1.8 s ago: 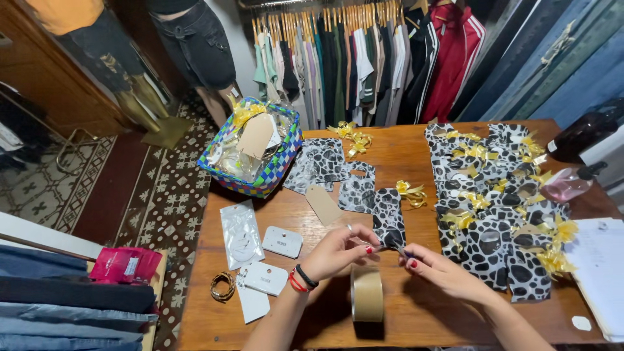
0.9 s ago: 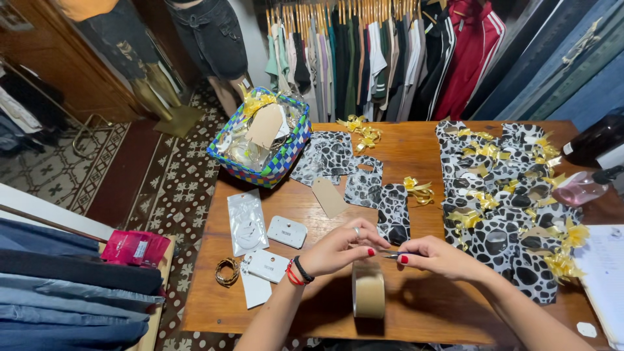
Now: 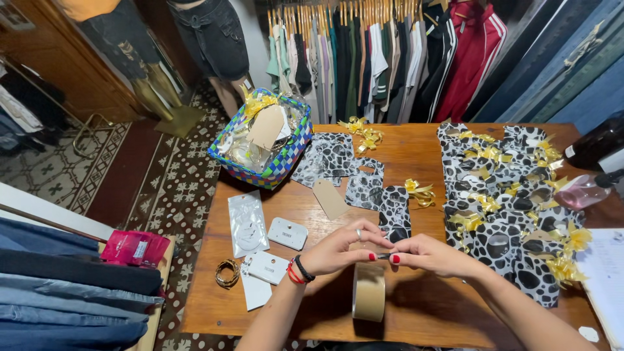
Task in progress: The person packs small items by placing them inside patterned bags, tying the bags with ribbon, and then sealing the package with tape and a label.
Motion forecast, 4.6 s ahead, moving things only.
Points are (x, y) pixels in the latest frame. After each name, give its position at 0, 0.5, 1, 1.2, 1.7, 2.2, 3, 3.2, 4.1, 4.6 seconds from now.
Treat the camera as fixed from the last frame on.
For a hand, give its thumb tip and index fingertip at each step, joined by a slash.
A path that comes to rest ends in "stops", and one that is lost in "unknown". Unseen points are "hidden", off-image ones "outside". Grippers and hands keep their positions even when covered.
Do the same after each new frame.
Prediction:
roll of packing tape: (369, 292) (369, 292) (368, 290) (368, 290) (368, 292) (367, 292) (364, 292) (363, 289) (370, 266) (378, 267)
small purple snips: (385, 255) (388, 257) (410, 261) (408, 265) (411, 267) (412, 267) (410, 266) (410, 265) (422, 258) (434, 246)
left hand: (377, 255)/(388, 244) (377, 254)/(390, 241) (373, 244)/(385, 235) (375, 243)/(385, 234) (328, 213)/(342, 213) (269, 224)/(274, 209) (204, 225)/(193, 217) (195, 225)/(174, 215) (385, 286)/(369, 243) (393, 289)/(374, 252)
right hand: (389, 257)/(400, 271) (394, 258)/(400, 272) (381, 268)/(402, 273) (378, 266)/(401, 276) (380, 268)/(404, 279) (379, 269)/(403, 279) (376, 267)/(401, 278) (375, 265)/(400, 275) (385, 252)/(409, 268) (398, 236)/(414, 257)

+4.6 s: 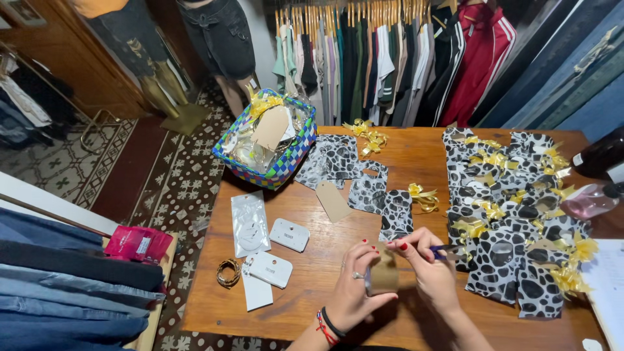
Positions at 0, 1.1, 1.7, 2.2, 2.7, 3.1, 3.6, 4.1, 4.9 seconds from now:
small purple snips: (440, 251) (425, 235) (440, 277) (447, 242) (437, 251) (432, 288) (434, 257) (440, 243) (418, 257)
left hand: (396, 293)/(378, 255) (382, 246)/(381, 247) (374, 240)/(375, 243) (380, 246)/(379, 247) (383, 250)/(381, 256) (379, 245)/(377, 252) (378, 249)/(381, 256) (394, 269)/(393, 250) (389, 253)/(391, 254)
right hand: (403, 240)/(419, 261) (396, 258)/(420, 245) (403, 264)/(433, 267) (408, 244)/(439, 255) (409, 246)/(433, 261) (398, 274)/(427, 277) (402, 261)/(430, 267) (407, 256)/(436, 257) (422, 269)/(421, 270)

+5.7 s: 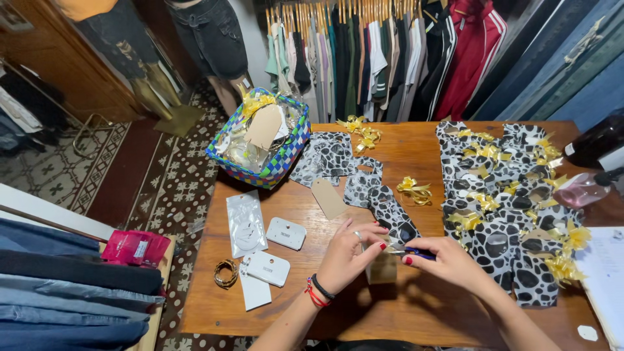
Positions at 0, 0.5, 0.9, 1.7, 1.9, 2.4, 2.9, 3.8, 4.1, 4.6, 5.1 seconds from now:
roll of packing tape: (382, 265) (382, 265) (381, 262) (379, 258) (378, 256) (379, 256) (380, 259) (377, 251) (382, 253) (380, 251) (383, 258)
small purple snips: (411, 253) (406, 247) (402, 246) (421, 238) (421, 233) (423, 236) (426, 240) (428, 247) (437, 243) (433, 235) (427, 236)
strip of clear tape: hidden hidden hidden (372, 234) (362, 225) (367, 223) (372, 213) hidden hidden hidden hidden
left hand: (382, 246)/(384, 249) (380, 245)/(383, 249) (379, 239)/(382, 243) (369, 226)/(376, 226) (352, 227)/(356, 223) (375, 251)/(362, 222) (380, 250)/(368, 213) (387, 273)/(366, 245) (390, 277)/(367, 249) (378, 259)/(361, 233) (382, 251)/(375, 232)
right hand: (405, 260)/(403, 256) (396, 256)/(394, 254) (397, 253)/(393, 253) (393, 248)/(416, 253) (392, 246)/(417, 249) (394, 244)/(416, 251) (396, 247)/(420, 253) (396, 251)/(418, 265) (408, 239)/(425, 257) (403, 242)/(424, 250) (401, 246)/(419, 249)

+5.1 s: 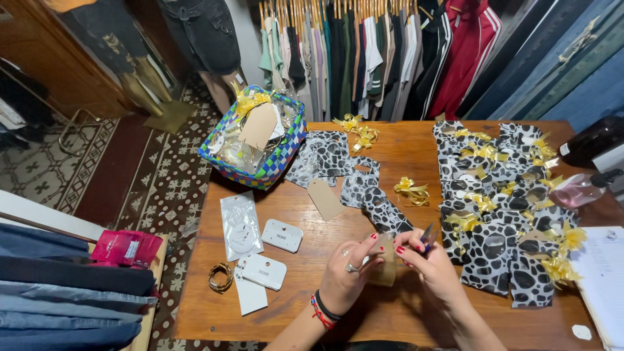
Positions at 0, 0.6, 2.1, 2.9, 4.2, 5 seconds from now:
roll of packing tape: (382, 263) (381, 262) (385, 270) outside outside outside
small purple snips: (426, 240) (427, 266) (426, 261) hidden (447, 268) (394, 252)
strip of clear tape: hidden hidden hidden (419, 271) (401, 260) (389, 248)
left hand: (381, 256)/(375, 238) (381, 260)/(373, 231) (383, 284)/(375, 253) (410, 274)/(414, 270) (400, 266)/(389, 240) (384, 245)/(386, 240)
right hand: (400, 250)/(419, 253) (400, 261)/(428, 273) (402, 271)/(418, 274) outside (414, 259)/(442, 275) (397, 261)/(394, 273)

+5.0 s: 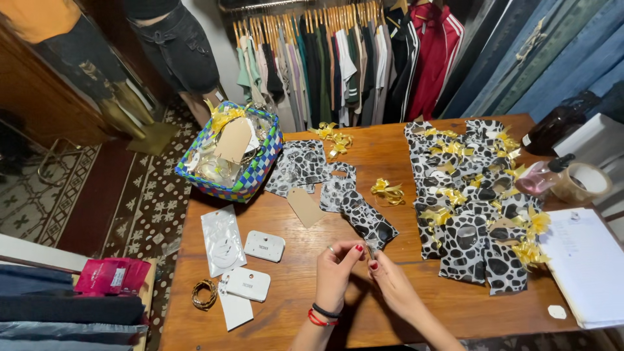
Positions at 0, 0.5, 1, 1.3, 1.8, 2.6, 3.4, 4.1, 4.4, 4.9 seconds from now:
small purple snips: (371, 253) (368, 255) (370, 259) (371, 259) (376, 253) (404, 259) (433, 269) (426, 247) (405, 252) (409, 273)
yellow ribbon bow: (387, 191) (387, 191) (387, 191) (387, 191) (387, 191) (387, 191) (397, 191) (379, 227) (378, 239) (379, 250)
left hand: (360, 247)/(362, 243) (361, 252)/(362, 250) (359, 257)/(358, 258) (363, 254)/(356, 258) (360, 254)/(362, 253) (342, 245)/(344, 245) (378, 183)/(400, 151) (379, 236)/(359, 211) (378, 243)/(363, 225) (376, 256)/(367, 242)
right hand: (374, 262)/(373, 275) (372, 260)/(365, 271) (376, 261)/(374, 282) (375, 261)/(376, 282) (381, 255)/(381, 278) (377, 261)/(379, 248) (406, 266)/(412, 254) (399, 238)/(408, 226) (390, 251)/(395, 241) (395, 270)/(398, 252)

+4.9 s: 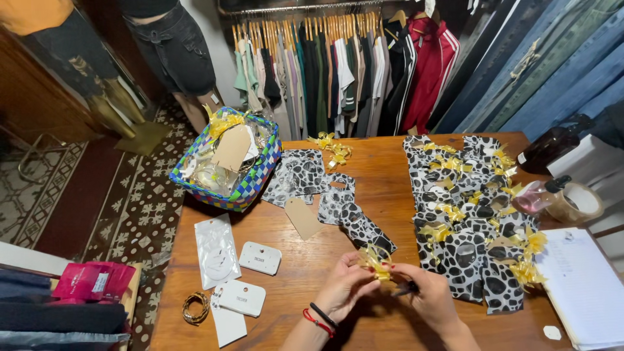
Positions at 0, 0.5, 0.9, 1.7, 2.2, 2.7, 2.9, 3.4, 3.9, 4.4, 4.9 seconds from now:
small purple snips: (406, 289) (430, 271) (420, 249) (411, 249) (401, 259) (407, 261) (406, 263) (432, 272) (459, 277) (459, 267) (431, 265)
folded black-and-white patterned bag: (368, 231) (369, 233) (379, 254) (384, 261) (384, 253) (382, 252) (379, 252) (361, 257) (369, 256) stops
yellow ribbon bow: (375, 264) (381, 258) (379, 253) (383, 258) (381, 256) (384, 256) (381, 250) (390, 253) (389, 234) (397, 254) (396, 258)
left hand: (372, 270)/(363, 256) (366, 228)/(334, 199) (366, 238)/(356, 215) (373, 245)/(368, 222) (376, 242)/(366, 225) (376, 243)/(370, 230) (371, 241)/(364, 227) (354, 240)/(345, 211) (393, 255)/(420, 231) (395, 239)/(382, 218) (391, 243)/(371, 227)
right hand: (391, 286)/(395, 267) (405, 267)/(421, 266) (394, 251)/(408, 248) (395, 255)/(404, 252) (392, 252)/(399, 249) (395, 251)/(413, 254) (392, 250)/(411, 257) (415, 255)/(423, 268) (437, 258)/(450, 268) (424, 253)/(447, 256) (404, 249)/(423, 261)

